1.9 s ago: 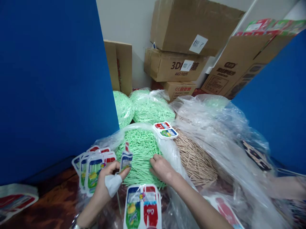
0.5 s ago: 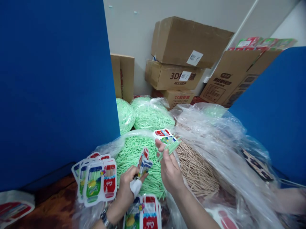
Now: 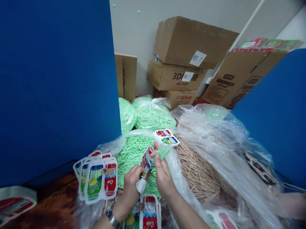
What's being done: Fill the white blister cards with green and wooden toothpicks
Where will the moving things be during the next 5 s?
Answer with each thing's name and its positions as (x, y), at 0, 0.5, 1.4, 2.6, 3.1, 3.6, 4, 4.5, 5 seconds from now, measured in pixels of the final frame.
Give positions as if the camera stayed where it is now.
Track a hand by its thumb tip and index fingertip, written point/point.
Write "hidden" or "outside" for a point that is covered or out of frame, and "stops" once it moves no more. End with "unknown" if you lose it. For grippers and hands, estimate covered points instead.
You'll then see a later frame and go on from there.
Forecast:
white soda-print blister card: (147, 163) (145, 169) (140, 176) (109, 184) stops
white soda-print blister card: (142, 215) (142, 215) (142, 215) (147, 192) (155, 196) (154, 192) (153, 193) (160, 193) (176, 190)
bunch of green toothpicks: (162, 153) (150, 160) hidden hidden hidden hidden hidden hidden hidden
left hand: (145, 174)/(146, 179) (147, 172)/(145, 178) (141, 175)/(138, 170) (141, 215)/(134, 176) (156, 198)/(151, 205) (162, 199)/(159, 196) (162, 199)/(157, 198) (169, 198)/(166, 195) (186, 194)/(181, 190)
right hand: (157, 156)/(150, 156) (153, 162)/(148, 148) (151, 164)/(150, 164) (151, 187)/(155, 194) (161, 189)/(161, 194) (195, 176)/(195, 176) (195, 175)/(192, 174) (199, 168)/(197, 170) (202, 163)/(198, 165)

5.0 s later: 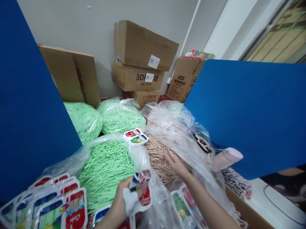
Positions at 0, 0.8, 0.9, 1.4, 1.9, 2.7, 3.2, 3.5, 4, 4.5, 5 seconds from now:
white soda-print blister card: (141, 188) (144, 184) (140, 184) (138, 185) (141, 180) (136, 180) (135, 182) (128, 190) (124, 193) (94, 181) (84, 184)
left hand: (149, 188)/(147, 185) (151, 185)/(148, 184) (147, 184)/(145, 184) (145, 187)/(143, 184) (144, 184)/(143, 183) (143, 181)/(139, 185) (132, 174)/(129, 179) (127, 176)/(122, 182) (127, 192)/(126, 198) (96, 190)/(81, 203) (88, 192)/(76, 205)
right hand: (165, 154)/(163, 156) (164, 150)/(161, 151) (162, 158)/(160, 159) (162, 157)/(160, 159) (162, 156)/(158, 154) (143, 173)/(136, 163) (148, 166)/(146, 162) (144, 172)/(141, 171) (123, 188)/(136, 188) (125, 161)/(121, 159) (121, 182)/(119, 183)

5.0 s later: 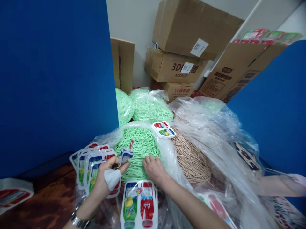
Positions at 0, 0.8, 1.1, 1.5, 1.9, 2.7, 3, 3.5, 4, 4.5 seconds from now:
white soda-print blister card: (126, 156) (130, 147) (134, 141) (141, 146) (139, 145) (144, 157) (143, 161) (143, 159) (140, 162) (113, 189)
bunch of green toothpicks: hidden hidden (147, 158) (146, 160) (147, 159) (161, 142) (155, 149) hidden hidden hidden
left hand: (127, 164)/(119, 170) (131, 155)/(121, 162) (135, 147)/(128, 153) (139, 152)/(134, 156) (139, 151)/(132, 158) (144, 167)/(138, 174) (143, 168)/(138, 174) (143, 166)/(140, 170) (142, 165)/(139, 154) (110, 181)/(110, 179)
right hand: (147, 164)/(145, 165) (151, 159)/(150, 160) (145, 161)/(150, 167) (143, 165)/(147, 169) (145, 162)/(147, 167) (158, 142)/(153, 145) (154, 147)/(148, 148) (157, 146)/(153, 136) (152, 152)/(152, 152) (132, 182)/(130, 177)

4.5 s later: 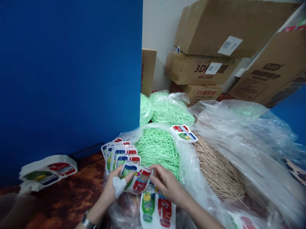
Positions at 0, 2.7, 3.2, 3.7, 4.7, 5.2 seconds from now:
white soda-print blister card: (136, 177) (132, 163) stops
white soda-print blister card: (157, 207) hidden (171, 182) (174, 181) (221, 156) (235, 160)
bunch of wooden toothpicks: hidden hidden hidden hidden (226, 169) (230, 184)
right hand: (153, 176)/(150, 171) (220, 181)/(218, 181) (222, 182)/(218, 181) (228, 181)/(222, 180) (223, 167)/(219, 171) (218, 168)/(212, 170)

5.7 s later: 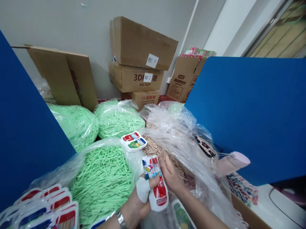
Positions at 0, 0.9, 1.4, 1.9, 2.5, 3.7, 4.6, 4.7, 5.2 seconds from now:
white soda-print blister card: (155, 180) (119, 201) (124, 195) (123, 195) (121, 190) outside outside outside (97, 228)
bunch of wooden toothpicks: (163, 157) (166, 185) (164, 162) (138, 173) hidden hidden hidden hidden hidden
left hand: (161, 180)/(160, 171) (128, 204)/(124, 206) (131, 200)/(128, 201) (128, 200)/(125, 206) (125, 200)/(124, 194) outside outside outside outside
right hand: (161, 158)/(157, 157) (171, 188)/(166, 188) (162, 164)/(157, 163) (133, 175)/(127, 178) (132, 180)/(128, 167) (104, 201)/(102, 202) (116, 179)/(114, 181) (114, 180)/(114, 182) (101, 194)/(109, 200)

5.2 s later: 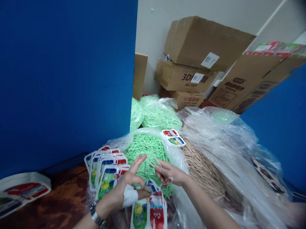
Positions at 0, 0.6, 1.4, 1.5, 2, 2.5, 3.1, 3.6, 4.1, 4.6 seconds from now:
white soda-print blister card: (154, 188) (157, 187) (149, 177) (150, 174) (153, 172) (155, 169) (153, 166) (146, 168) (150, 164) (147, 171)
bunch of green toothpicks: (154, 165) (157, 159) (181, 142) (182, 146) (173, 151) (169, 155) (162, 156) (149, 157) hidden hidden
left hand: (149, 194)/(144, 196) (151, 194)/(147, 199) (147, 184)/(137, 189) (148, 182)/(139, 188) (149, 180)/(145, 187) (150, 176)/(151, 181) (150, 171)/(146, 177) (144, 172)/(141, 177) (140, 166)/(140, 172) (145, 176)/(144, 171)
right hand: (155, 166)/(158, 174) (156, 155)/(154, 158) (180, 140)/(174, 141) (181, 143)/(175, 143) (168, 155)/(160, 158) (165, 158)/(160, 150) (165, 152)/(157, 145) (175, 145)/(171, 136) (160, 159)/(158, 161) (160, 161)/(158, 164)

